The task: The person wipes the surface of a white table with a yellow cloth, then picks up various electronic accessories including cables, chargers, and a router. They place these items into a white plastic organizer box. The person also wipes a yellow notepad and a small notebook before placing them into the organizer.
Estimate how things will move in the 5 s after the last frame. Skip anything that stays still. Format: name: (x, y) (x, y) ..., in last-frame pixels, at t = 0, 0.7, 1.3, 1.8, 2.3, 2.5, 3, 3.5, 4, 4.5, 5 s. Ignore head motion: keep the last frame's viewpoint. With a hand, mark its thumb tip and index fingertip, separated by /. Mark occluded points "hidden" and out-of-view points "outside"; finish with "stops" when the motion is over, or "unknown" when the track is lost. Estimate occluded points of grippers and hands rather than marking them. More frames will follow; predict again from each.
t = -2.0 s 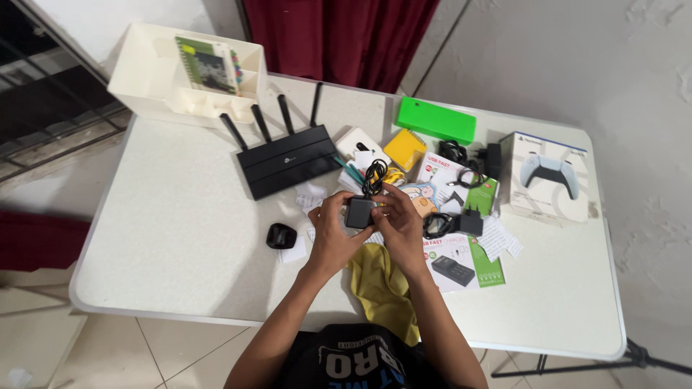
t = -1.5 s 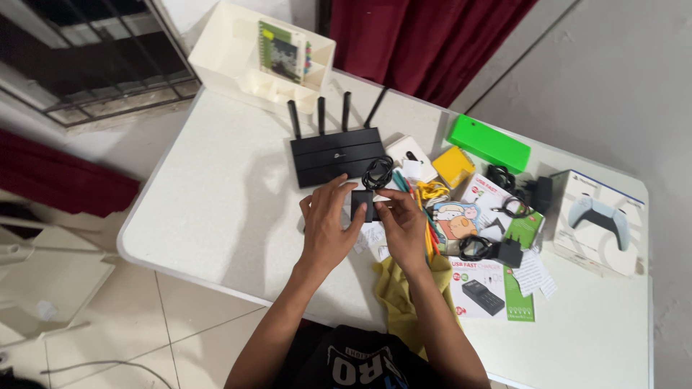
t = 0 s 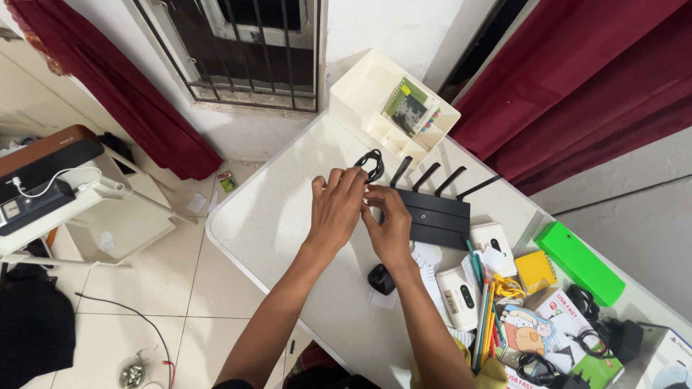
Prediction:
black power adapter with coiled cable: (368, 173) (369, 91) (376, 55) (371, 76) (363, 82) (366, 80) (358, 103) stops
left hand: (359, 196)/(363, 175) (358, 122)/(366, 93) (356, 76)/(370, 60) (353, 102)/(363, 86) (361, 96)/(365, 97) (363, 95)/(368, 90) (381, 120)/(380, 110) (440, 215)/(443, 203) (491, 306)/(499, 291) (529, 365)/(543, 353) outside/(569, 384)
right hand: (362, 206)/(367, 192) (368, 130)/(381, 92) (379, 100)/(379, 58) (373, 102)/(378, 94) (380, 109)/(377, 96) (382, 106)/(377, 91) (390, 119)/(388, 100) (452, 219)/(454, 203) (503, 312)/(507, 297) (542, 378)/(549, 362) outside

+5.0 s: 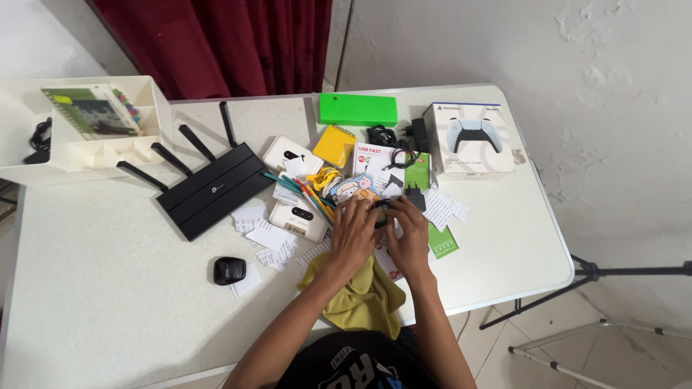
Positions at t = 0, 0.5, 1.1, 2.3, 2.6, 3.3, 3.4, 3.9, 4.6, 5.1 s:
black power adapter with coiled cable: (400, 203) (396, 198) (387, 196) (302, 189) (255, 186) (118, 178) (93, 172) (19, 146) (28, 124) (45, 135)
left hand: (379, 231)/(376, 209) (381, 217)/(379, 206) (367, 206)/(366, 193) (279, 217)/(275, 199) (228, 225)/(221, 208) (90, 229)/(67, 218) (67, 224)/(44, 212) (4, 187)/outside outside/(5, 152) (18, 152)/(22, 162)
right hand: (390, 223)/(386, 211) (395, 220)/(398, 193) (396, 212)/(402, 190) (306, 203)/(314, 179) (256, 198)/(247, 171) (116, 180)/(80, 167) (91, 169)/(49, 158) (19, 128)/outside (26, 109)/outside (34, 119)/(27, 122)

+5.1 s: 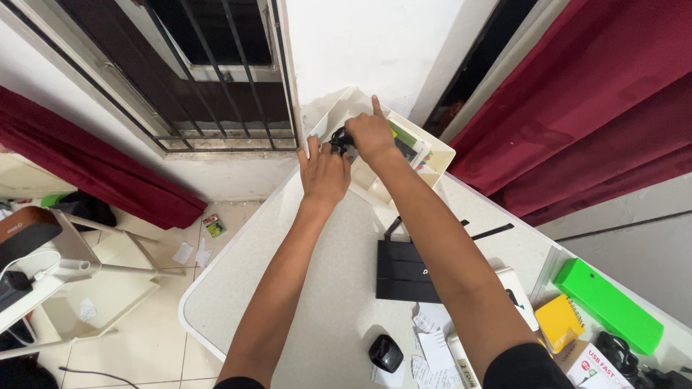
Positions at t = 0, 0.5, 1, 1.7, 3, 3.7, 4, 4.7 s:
black power adapter with coiled cable: (342, 138) (348, 141) (358, 152) stops
left hand: (346, 159)/(338, 163) (342, 160)/(340, 159) (355, 177)/(354, 165) (475, 314)/(475, 290) outside outside outside outside
right hand: (362, 137)/(356, 136) (382, 141)/(356, 138) (379, 174)/(362, 168) (475, 313)/(468, 296) outside outside outside outside

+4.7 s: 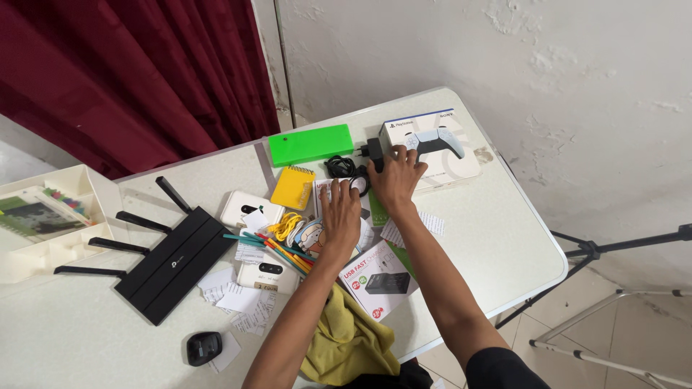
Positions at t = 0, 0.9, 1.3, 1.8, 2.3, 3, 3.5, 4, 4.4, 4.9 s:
larger black power adapter with cable: (374, 153) (328, 177) (289, 202) (253, 223) (228, 252) (167, 283) (105, 305) (34, 294) outside outside
left hand: (350, 207)/(351, 193) (312, 218)/(310, 209) (270, 235)/(258, 229) (233, 266)/(221, 258) (233, 289)/(208, 257) (152, 314)/(104, 305) (78, 337)/(23, 338) (6, 325)/outside outside outside
right hand: (370, 163)/(386, 160) (352, 183)/(339, 189) (311, 206)/(298, 217) (270, 224)/(267, 239) (227, 263)/(239, 259) (148, 307)/(130, 296) (64, 336)/(31, 330) outside outside outside

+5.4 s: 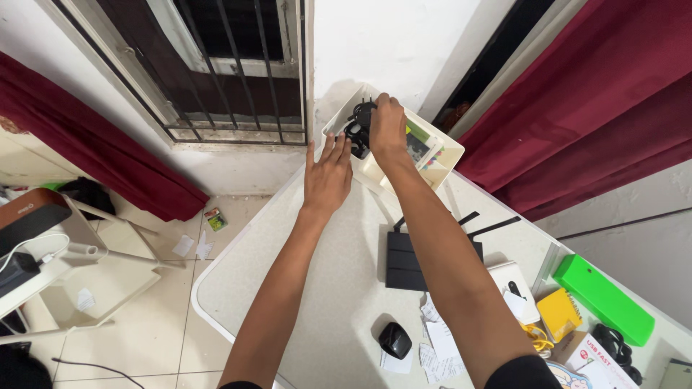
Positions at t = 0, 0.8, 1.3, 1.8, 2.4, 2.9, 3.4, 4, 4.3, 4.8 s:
coiled white cable: hidden hidden hidden hidden hidden hidden hidden (568, 373) (546, 367) (539, 371)
coiled yellow cable: (537, 338) (537, 338) (537, 338) (537, 338) (537, 338) (537, 338) (537, 338) (530, 330) (505, 332) (493, 314)
left hand: (346, 163)/(346, 141) (346, 166)/(345, 140) (366, 188)/(368, 172) (473, 297)/(471, 279) (518, 378)/(517, 363) outside/(529, 381) (544, 372)/(548, 345) (551, 365)/(548, 345) (529, 370)/(522, 352) (526, 369)/(523, 337)
right hand: (377, 110)/(378, 104) (367, 136)/(366, 125) (391, 193)/(391, 171) (481, 308)/(484, 280) outside/(531, 369) outside outside outside outside/(585, 382) outside/(567, 382)

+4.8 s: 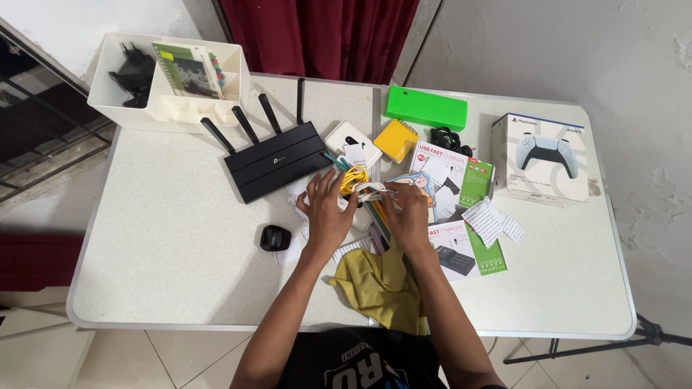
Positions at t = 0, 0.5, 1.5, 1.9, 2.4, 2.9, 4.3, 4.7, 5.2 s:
coiled white cable: (370, 191) (355, 183) (223, 168) (141, 141) (92, 89) (102, 90) (113, 97) stops
left hand: (357, 196)/(344, 174) (345, 196)/(337, 173) (224, 183)/(196, 168) (144, 154)/(112, 144) (97, 103)/(57, 87) (110, 114)/(90, 94) (262, 180)/(257, 166) (318, 201)/(315, 188) (337, 200)/(337, 175)
right hand: (383, 195)/(387, 186) (369, 188)/(372, 177) (236, 163)/(235, 151) (154, 136)/(148, 122) (109, 81)/(103, 70) (118, 80)/(103, 66) (264, 172)/(249, 156) (326, 194)/(319, 178) (353, 198)/(353, 178)

